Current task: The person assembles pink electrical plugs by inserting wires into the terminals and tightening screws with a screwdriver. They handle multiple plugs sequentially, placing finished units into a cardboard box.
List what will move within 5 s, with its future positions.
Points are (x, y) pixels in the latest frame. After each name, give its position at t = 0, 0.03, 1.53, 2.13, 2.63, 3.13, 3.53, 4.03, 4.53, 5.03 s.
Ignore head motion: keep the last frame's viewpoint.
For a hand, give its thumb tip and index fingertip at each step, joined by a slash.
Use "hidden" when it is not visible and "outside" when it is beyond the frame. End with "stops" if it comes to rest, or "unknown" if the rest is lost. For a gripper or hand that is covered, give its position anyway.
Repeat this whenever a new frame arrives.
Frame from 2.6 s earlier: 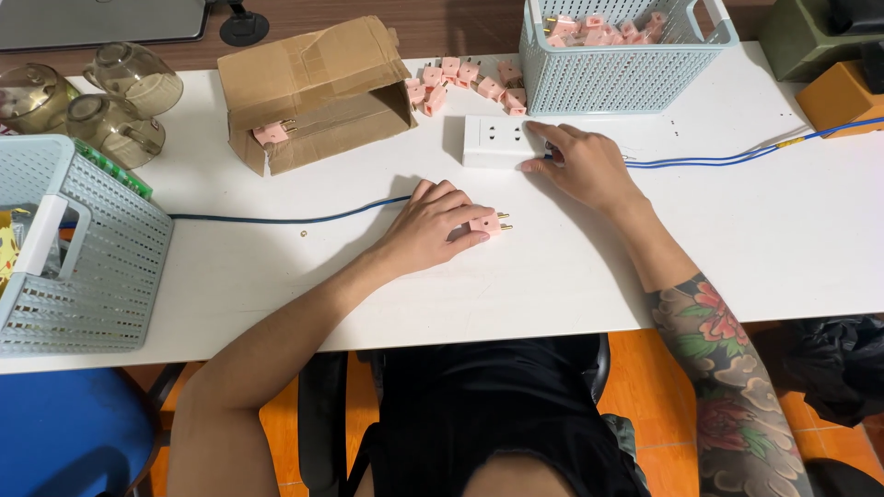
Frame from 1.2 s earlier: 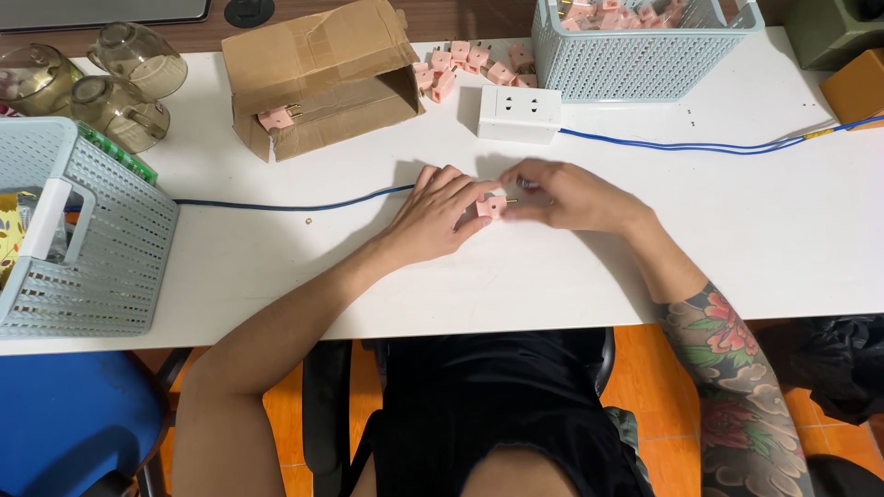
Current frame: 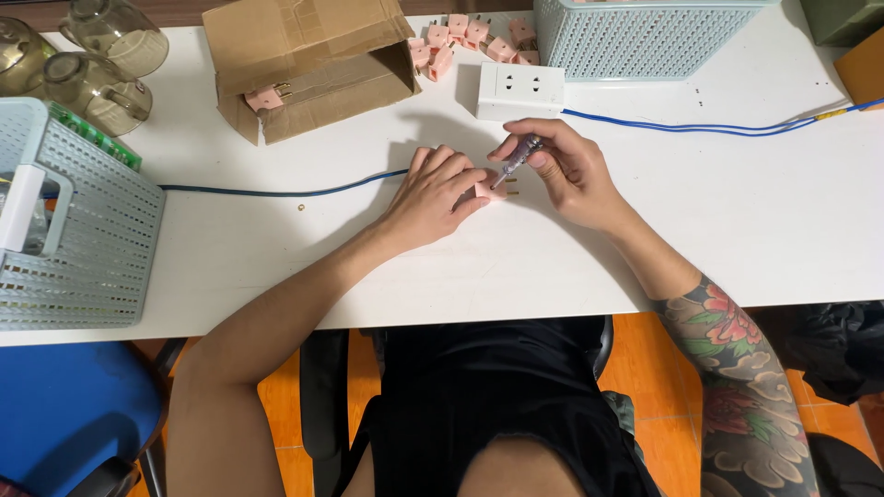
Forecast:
right hand: (525, 155)/(504, 128) (525, 155)/(502, 131) (511, 147)/(504, 110) (510, 149)/(502, 117) (503, 158)/(492, 126) (504, 156)/(497, 124) (510, 151)/(499, 121) (498, 165)/(493, 128) (508, 159)/(496, 125) (496, 169)/(490, 130)

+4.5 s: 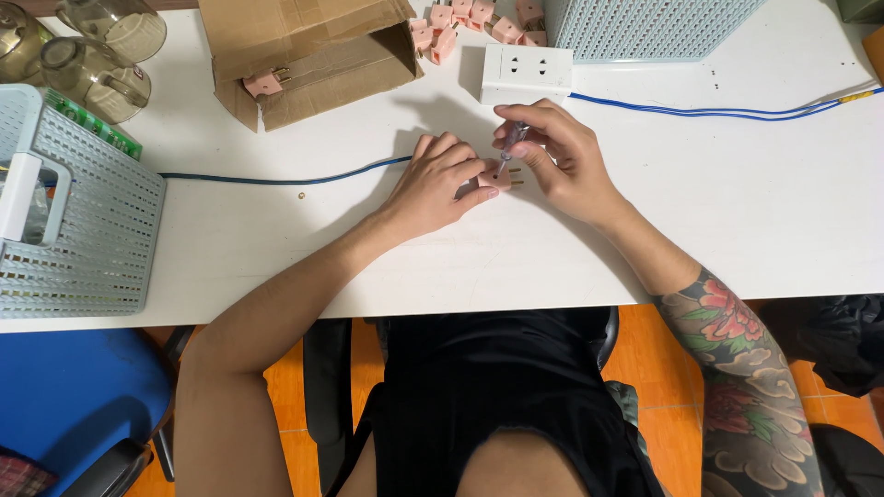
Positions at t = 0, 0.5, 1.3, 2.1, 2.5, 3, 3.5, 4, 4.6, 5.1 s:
right hand: (511, 145)/(499, 109) (500, 156)/(493, 114) (513, 146)/(513, 113) (511, 137)/(503, 108) (518, 137)/(509, 101) (515, 139)/(508, 102) (507, 151)/(503, 116) (513, 137)/(520, 97) (518, 146)/(511, 123) (513, 153)/(509, 121)

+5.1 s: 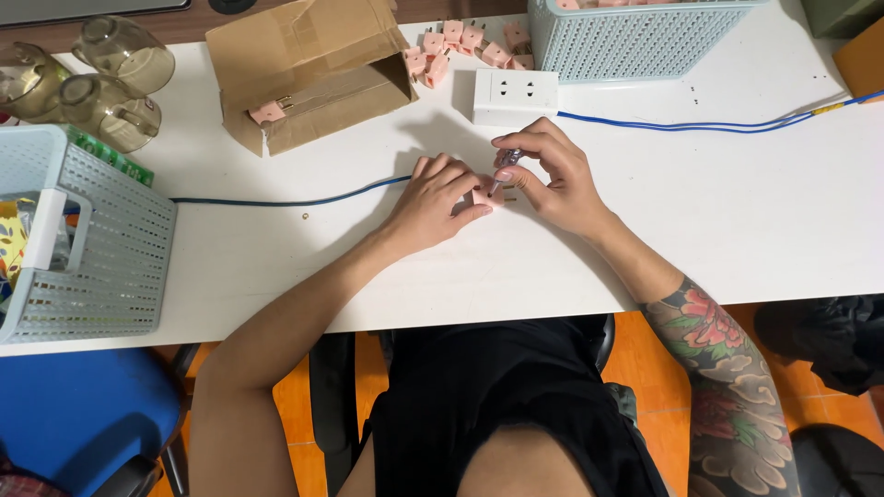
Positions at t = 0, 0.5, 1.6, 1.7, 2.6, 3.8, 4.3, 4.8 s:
pink two-pin plug body: (488, 196) (488, 196) (487, 194) (487, 194) (489, 195) (491, 190) (485, 183) (443, 147)
clear purple screwdriver: (504, 167) (504, 165) (504, 167) (505, 165) (501, 169) (532, 140) (587, 107) (530, 196)
left hand: (489, 211)/(480, 191) (489, 211)/(480, 192) (487, 206)/(489, 188) (487, 206)/(487, 189) (489, 207)/(478, 188) (491, 199)/(486, 180) (475, 169)/(487, 153) (428, 137)/(432, 124)
right hand: (502, 169)/(497, 139) (501, 167)/(497, 138) (501, 172)/(496, 147) (501, 170)/(497, 148) (499, 172)/(491, 143) (547, 132)/(547, 96) (557, 98)/(576, 53) (502, 206)/(485, 202)

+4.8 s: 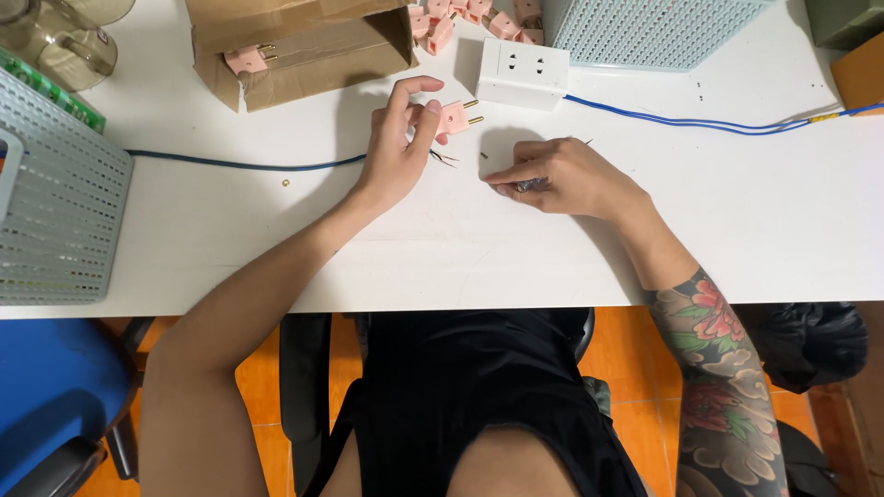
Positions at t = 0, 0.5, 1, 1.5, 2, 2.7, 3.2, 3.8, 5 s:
pink two-pin plug body: (450, 119) (455, 124) (468, 142) (498, 161) (505, 194) (495, 192) stops
clear purple screwdriver: (536, 181) (521, 179) (530, 146) (541, 170) (551, 199) (557, 188) (570, 149) (581, 130) (526, 153)
pink plug cover: hidden hidden hidden hidden hidden (513, 182) (531, 155) stops
small dark screw: (483, 156) (481, 155) (478, 148) (476, 142) stops
left hand: (435, 105)/(440, 93) (436, 111)/(441, 98) (457, 130)/(467, 116) (491, 145)/(496, 137) (504, 210)/(508, 167) (495, 208)/(504, 156) (501, 210)/(503, 174) (508, 198)/(504, 185) (505, 201)/(494, 186)
right hand: (504, 189)/(487, 183) (493, 179)/(478, 164) (506, 146)/(499, 134) (498, 182)/(499, 146) (511, 209)/(511, 179) (512, 204)/(511, 168) (535, 167)/(543, 130) (587, 131)/(579, 103) (518, 159)/(523, 126)

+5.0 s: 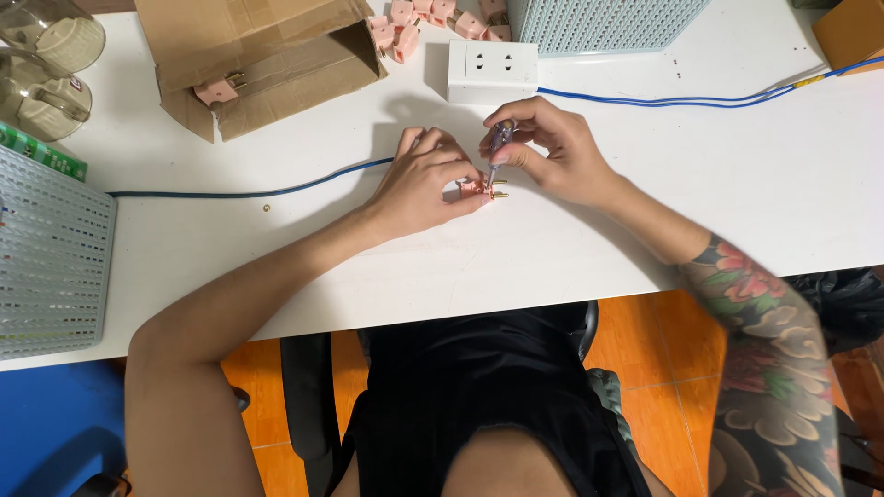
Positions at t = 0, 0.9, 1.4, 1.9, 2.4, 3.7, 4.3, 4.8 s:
clear purple screwdriver: (497, 150) (490, 165) (497, 165) (500, 171) (507, 166) (515, 116) (487, 118) (487, 118)
pink plug cover: (507, 152) (507, 152) (507, 152) (507, 152) (507, 152) (507, 152) (500, 151) (482, 130)
left hand: (485, 200)/(474, 186) (489, 196)/(475, 184) (488, 195)/(473, 184) (488, 194)/(477, 179) (488, 196)/(478, 176) (422, 137)/(423, 127) (409, 146)/(401, 166) (435, 150)/(423, 157)
right hand: (490, 158)/(490, 124) (501, 154)/(494, 123) (502, 154)/(495, 125) (498, 166)/(491, 129) (504, 160)/(500, 124) (540, 128)/(522, 106) (510, 174)/(509, 144) (485, 196)/(482, 159)

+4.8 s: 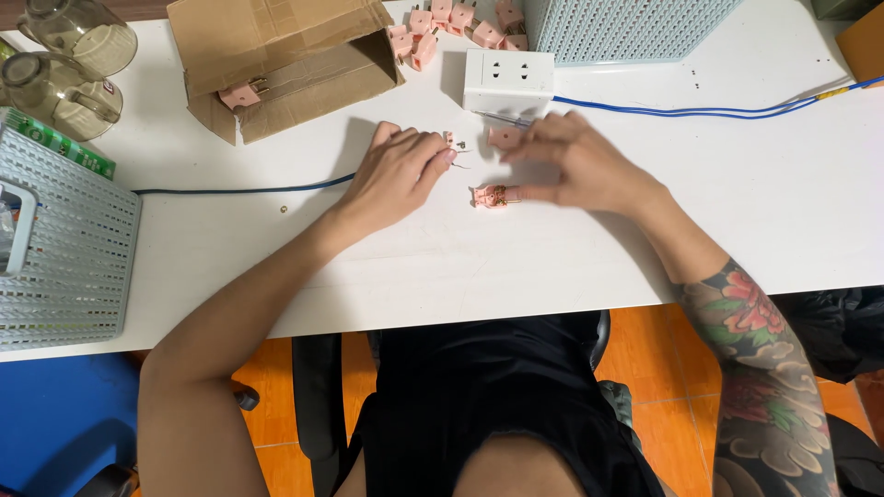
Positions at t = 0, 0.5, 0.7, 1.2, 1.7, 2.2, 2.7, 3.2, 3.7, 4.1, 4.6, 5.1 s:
pink two-pin plug body: (490, 196) (483, 178) stops
brass plug pin: hidden hidden hidden hidden hidden hidden hidden (484, 172) (483, 172) (495, 161) (510, 148) (501, 159)
left hand: (454, 156)/(441, 163) (476, 186)/(463, 167) (478, 186)/(463, 176) (478, 176)/(461, 173) (470, 169)/(457, 175) (477, 167)/(455, 170) (472, 171)/(450, 170) (473, 173)/(452, 168) (469, 170)/(450, 165) (481, 180)/(459, 167) (463, 154)/(455, 171) (470, 164)/(461, 179)
right hand: (502, 202)/(500, 165) (505, 176)/(511, 155) (501, 179)/(509, 162) (492, 177)/(497, 165) (486, 175)/(482, 169) (487, 176)/(482, 168) (488, 175)/(485, 168) (487, 177)/(484, 170) (479, 176)/(482, 169) (489, 166)/(493, 159) (502, 152)/(504, 144) (499, 159)/(501, 152)

